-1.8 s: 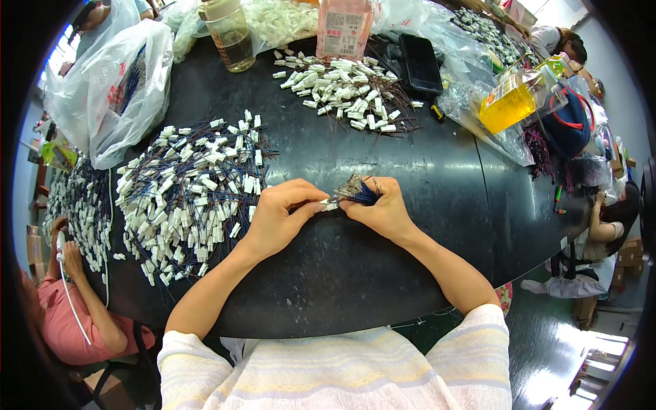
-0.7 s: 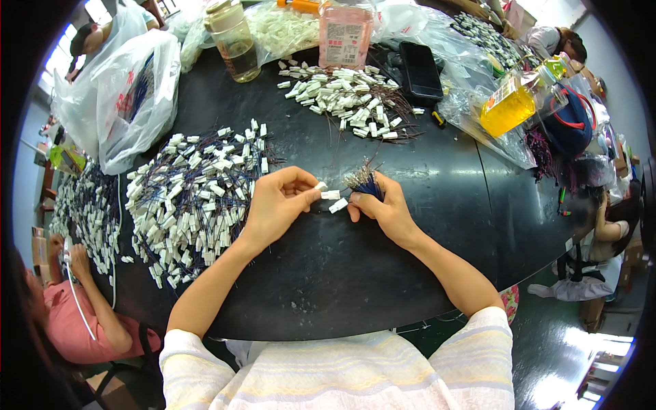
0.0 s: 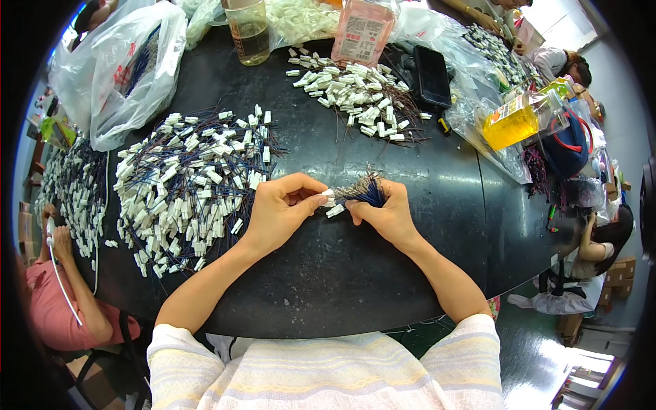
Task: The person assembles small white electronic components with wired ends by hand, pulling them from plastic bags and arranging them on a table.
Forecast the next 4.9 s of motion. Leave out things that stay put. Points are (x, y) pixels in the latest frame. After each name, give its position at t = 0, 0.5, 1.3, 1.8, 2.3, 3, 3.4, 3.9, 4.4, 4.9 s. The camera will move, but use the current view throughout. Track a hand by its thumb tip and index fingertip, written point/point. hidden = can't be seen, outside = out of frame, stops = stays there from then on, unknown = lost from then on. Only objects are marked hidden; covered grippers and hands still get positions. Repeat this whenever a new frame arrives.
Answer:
white connector with brown wire: hidden hidden (316, 96) (319, 189) (324, 195) (331, 199) (327, 195) (331, 194) hidden hidden
white connector with brown wire: hidden hidden hidden hidden hidden hidden hidden (323, 178) (333, 195) (329, 193)
left hand: (323, 199)/(325, 192) (328, 206)/(331, 197) (322, 110)/(326, 104) (317, 193)/(325, 180) (320, 199)/(325, 191) (325, 202)/(324, 189) (312, 104)/(316, 94) (320, 181)/(322, 173) (326, 198)/(330, 190) (314, 113)/(316, 101)

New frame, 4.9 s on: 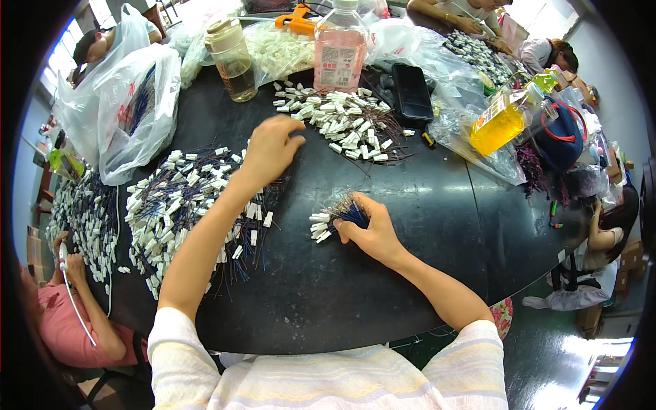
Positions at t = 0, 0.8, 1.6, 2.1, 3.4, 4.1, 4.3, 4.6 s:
white connector with brown wire: hidden (314, 206) (318, 213) (325, 218) (324, 215) hidden hidden hidden
white connector with brown wire: hidden hidden hidden hidden (299, 187) (314, 202) (316, 205) (318, 208)
left hand: (301, 142)/(302, 131) (308, 203)/(313, 203) (313, 212)/(318, 210) (318, 217)/(322, 215) (301, 186)/(302, 181) (305, 196)/(304, 203) (307, 198)/(305, 206) (311, 201)/(308, 208)

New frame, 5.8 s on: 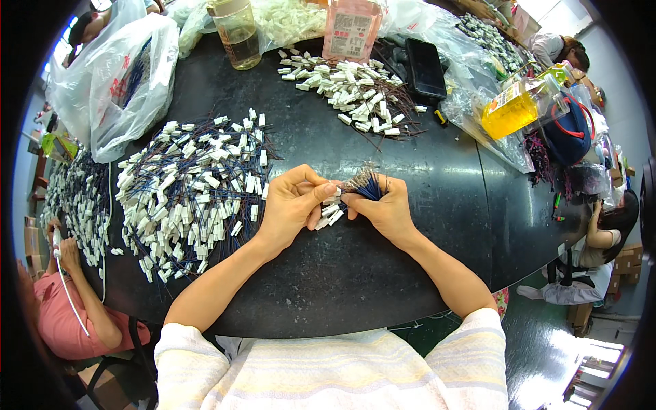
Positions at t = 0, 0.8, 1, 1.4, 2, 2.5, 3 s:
white connector with brown wire: hidden (312, 151) (322, 176) (322, 179) (326, 184) (332, 188) (333, 188)
left hand: (331, 182)/(326, 189) (307, 152)/(306, 149) (316, 179)/(319, 174) (316, 181)/(318, 177) (312, 185)/(318, 177) (318, 190)/(323, 182) (319, 190)/(323, 184)

